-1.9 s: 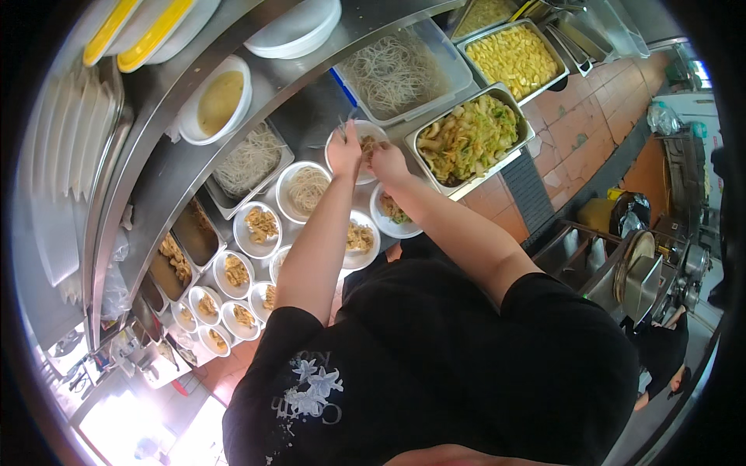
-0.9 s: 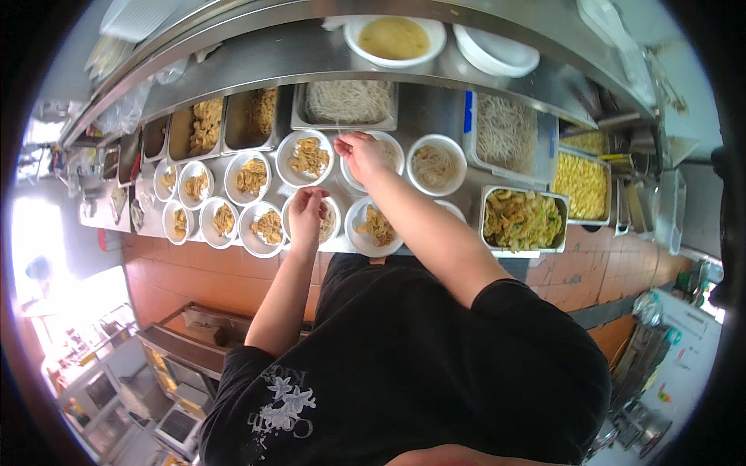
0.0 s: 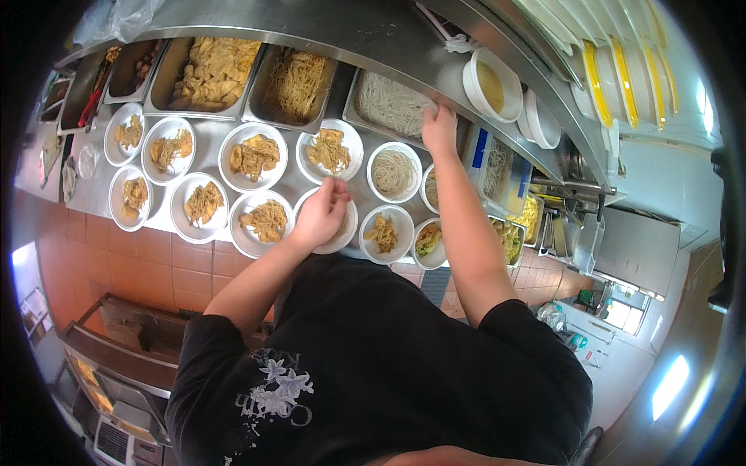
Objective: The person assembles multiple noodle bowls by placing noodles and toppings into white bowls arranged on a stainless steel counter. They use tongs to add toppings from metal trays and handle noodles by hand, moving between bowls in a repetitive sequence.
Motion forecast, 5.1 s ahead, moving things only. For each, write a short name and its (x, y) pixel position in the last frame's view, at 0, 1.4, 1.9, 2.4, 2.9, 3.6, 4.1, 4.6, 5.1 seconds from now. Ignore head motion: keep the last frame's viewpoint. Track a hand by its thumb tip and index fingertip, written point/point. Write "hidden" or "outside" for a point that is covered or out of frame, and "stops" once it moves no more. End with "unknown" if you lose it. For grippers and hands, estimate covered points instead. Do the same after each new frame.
bunch of translucent noodles: hidden (405, 118) (420, 122) (448, 136) (438, 135) (489, 157) (583, 221) (555, 277) (477, 260)
left hand: (345, 194)/(343, 194) (410, 93)/(410, 93) (409, 70)/(415, 70) (413, 112)/(397, 118) (431, 105)/(431, 118) (403, 73)/(408, 74) (407, 51)/(414, 55) (412, 89)/(410, 73) (414, 256)/(429, 236)
right hand: (421, 109)/(428, 105) (411, 105)/(414, 104) (432, 123)/(421, 118) (467, 135)/(458, 130) (448, 137)/(435, 129) (533, 166)/(511, 155) (627, 258)/(617, 239) (575, 298)/(559, 283) (479, 263)/(464, 259)

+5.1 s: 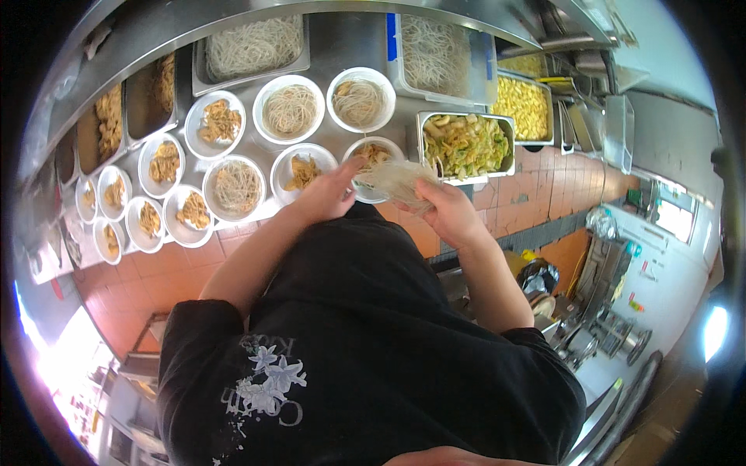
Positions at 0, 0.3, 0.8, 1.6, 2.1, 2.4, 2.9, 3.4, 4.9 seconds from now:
bunch of translucent noodles: (397, 182) (419, 187) (375, 169) (371, 162) (374, 170) stops
left hand: (352, 193)/(362, 163) (382, 190)/(381, 175) (354, 179)/(352, 166) (374, 194)/(376, 174) (355, 209)/(355, 205) (288, 256)/(293, 250) (256, 288)/(255, 286) (207, 279)/(209, 277) (238, 34)/(240, 38)
right hand: (420, 183)/(405, 182) (442, 189)/(419, 185) (385, 171)/(385, 174) (403, 181)/(401, 179) (396, 193)/(391, 188) (383, 182)/(378, 169) (303, 125)/(310, 116) (291, 35)/(295, 20) (256, 49)/(263, 32)

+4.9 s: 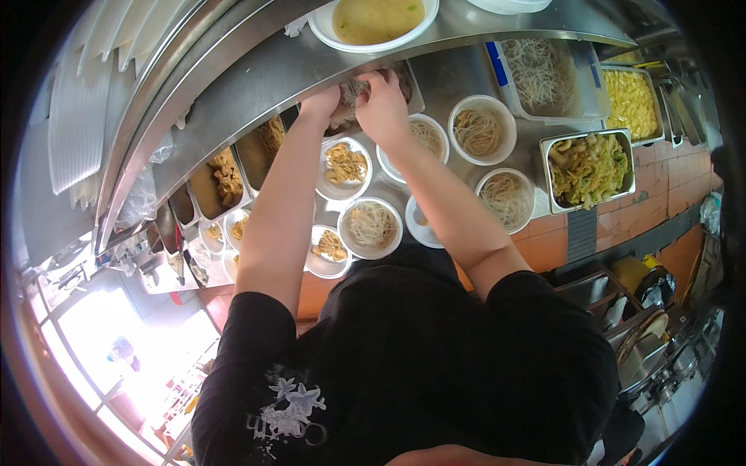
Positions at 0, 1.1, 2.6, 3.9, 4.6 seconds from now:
bunch of translucent noodles: (350, 99) (322, 115) (338, 170) stops
left hand: (335, 76)/(339, 79) (293, 97)/(298, 97) (329, 233)/(331, 225) (367, 90)/(394, 98) (354, 121)/(343, 113)
right hand: (362, 95)/(363, 75) (332, 117)/(345, 113) (346, 105)/(343, 73) (384, 95)/(393, 86) (348, 128)/(331, 92)

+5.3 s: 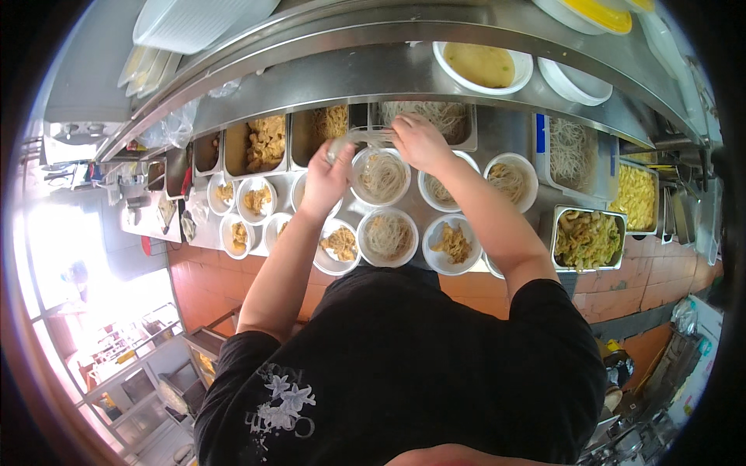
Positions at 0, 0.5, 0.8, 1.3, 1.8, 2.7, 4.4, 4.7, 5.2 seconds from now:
bunch of translucent noodles: (347, 141) (266, 208) (233, 218) (245, 206) (331, 188) (325, 186) (317, 194) stops
bunch of translucent noodles: hidden hidden hidden hidden hidden hidden (405, 134) (399, 119) (398, 123)
left hand: (352, 145)/(353, 144) (230, 196)/(244, 204) (191, 220)/(208, 219) (233, 193)/(252, 194) (339, 190)/(335, 179) (339, 194)/(338, 183) (411, 149)/(390, 148) (405, 112)/(407, 120) (384, 104)/(385, 108)
right hand: (390, 134)/(395, 129) (301, 205)/(312, 204) (304, 209)/(322, 209) (300, 175)/(308, 187) (324, 178)/(332, 184) (424, 121)/(434, 103) (402, 139)/(395, 119) (410, 126)/(414, 123) (415, 120)/(418, 121)

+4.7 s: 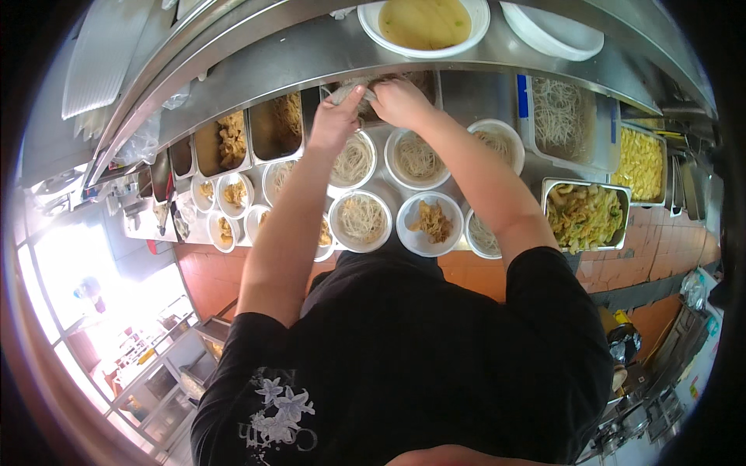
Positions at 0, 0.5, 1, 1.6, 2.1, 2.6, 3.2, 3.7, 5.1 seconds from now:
bunch of translucent noodles: (356, 96) (355, 100) (357, 175) (435, 212) (424, 225) stops
bunch of translucent noodles: hidden hidden hidden hidden hidden hidden hidden (402, 106) (237, 255)
left hand: (358, 88)/(363, 96) (335, 83)/(338, 86) (363, 169)/(364, 168) (438, 220)/(430, 205) (369, 229)/(371, 227) (326, 255)/(334, 259) (394, 135)/(413, 152) (410, 78)/(417, 86) (241, 261)/(252, 263)
right hand: (371, 101)/(376, 97) (375, 94)/(380, 94) (382, 172)/(389, 170) (446, 225)/(445, 213) (443, 219)/(442, 215) (393, 64)/(421, 54) (413, 87)/(420, 72) (397, 123)/(396, 103) (279, 230)/(289, 240)

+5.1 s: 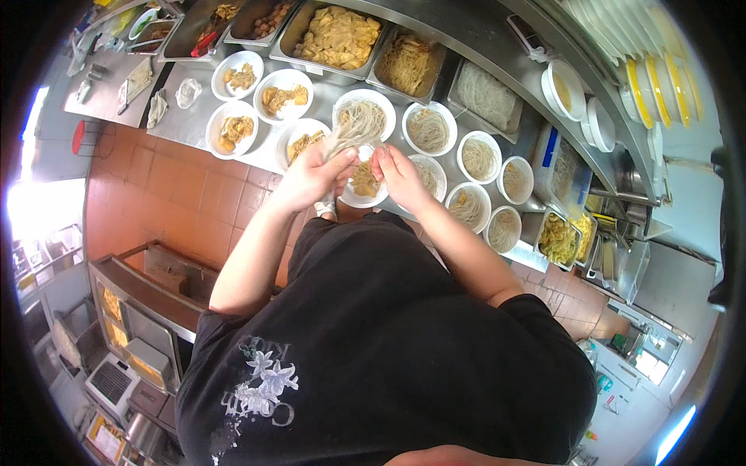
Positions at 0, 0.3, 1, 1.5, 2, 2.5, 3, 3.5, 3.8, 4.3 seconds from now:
bunch of translucent noodles: (345, 142) (372, 139) (365, 174) (366, 166) (369, 174) (373, 177) (375, 181) (371, 166) (378, 187) (370, 174)
small bunch of translucent noodles: hidden hidden hidden hidden hidden (396, 174) (414, 164) (355, 151) (309, 148) (312, 151)
left hand: (354, 151)/(356, 162) (376, 153)/(376, 166) (375, 167)/(374, 174) (370, 168)/(372, 179) (362, 181)/(357, 171) (359, 181)/(371, 166) (365, 175)/(369, 156) (375, 191)/(380, 185) (371, 189)/(369, 184) (363, 196)/(357, 193)
right hand: (380, 149)/(374, 165) (394, 141)/(383, 155) (379, 167)/(381, 164) (361, 184)/(368, 182) (388, 174)/(392, 176) (407, 172)/(407, 174) (431, 168)/(424, 162) (368, 146)/(366, 140) (312, 138)/(316, 140) (409, 170)/(409, 167)

